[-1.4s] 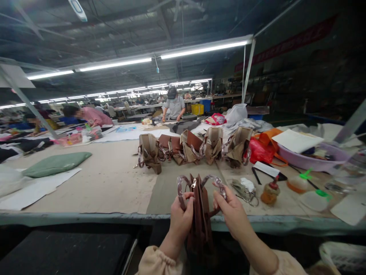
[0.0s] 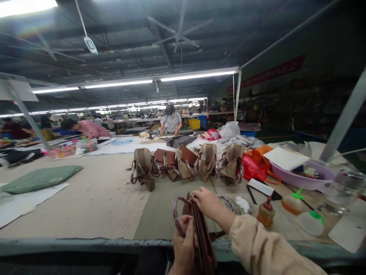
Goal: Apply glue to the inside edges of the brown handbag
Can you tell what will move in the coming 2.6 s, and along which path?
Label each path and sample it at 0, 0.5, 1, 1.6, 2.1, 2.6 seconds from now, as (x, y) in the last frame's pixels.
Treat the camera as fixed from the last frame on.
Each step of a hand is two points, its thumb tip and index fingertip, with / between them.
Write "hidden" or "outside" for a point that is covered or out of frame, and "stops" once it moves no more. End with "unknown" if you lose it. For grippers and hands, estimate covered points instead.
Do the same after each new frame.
left hand: (193, 219)/(193, 222) (187, 214)/(187, 216) unknown
right hand: (194, 197)/(194, 198) (193, 195)/(192, 197) (195, 199)/(192, 200) (194, 197)/(191, 197) (194, 194)/(191, 195) outside

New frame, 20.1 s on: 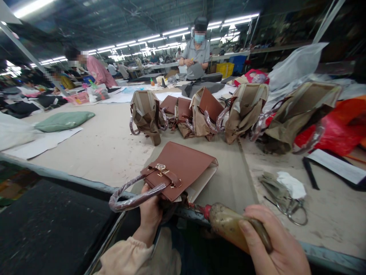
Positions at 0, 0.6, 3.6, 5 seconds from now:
brown leather handbag: (179, 172) (177, 173) (177, 173) (176, 183)
glue bottle with red nozzle: (234, 225) (230, 216) (226, 200) (230, 201)
left hand: (164, 188)/(156, 180) (166, 188)/(160, 180) (165, 187)/(160, 179) (157, 172)/(158, 164)
right hand: (244, 223)/(242, 220) (242, 207)/(241, 209) (235, 190)/(233, 195) (240, 194)/(237, 194)

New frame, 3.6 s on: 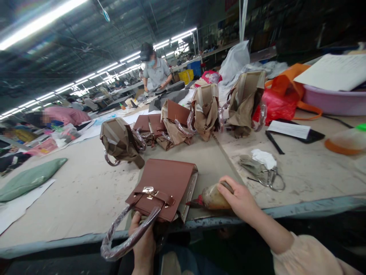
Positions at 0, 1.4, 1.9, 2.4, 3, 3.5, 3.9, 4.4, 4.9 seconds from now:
brown leather handbag: (165, 189) (162, 201) (183, 188) (190, 179) (198, 177) (202, 178) (202, 179) (203, 178) (206, 176)
glue bottle with red nozzle: (214, 197) (217, 196) (226, 204) (237, 210) (237, 218) (236, 224) (241, 218) (246, 215) (240, 218)
left hand: (156, 209)/(150, 203) (138, 200)/(139, 190) (171, 177)/(167, 170) (182, 166)/(173, 159) (192, 159)/(181, 152) (195, 160)/(187, 152) (198, 161)/(189, 152) (198, 161)/(189, 153) (200, 157)/(194, 151)
right hand: (218, 185)/(219, 189) (222, 187)/(221, 188) (231, 193)/(231, 194) (242, 200)/(242, 202) (242, 212)/(242, 213) (243, 225)/(241, 226) (249, 222)/(247, 223) (253, 217)/(252, 219) (252, 223)/(250, 225)

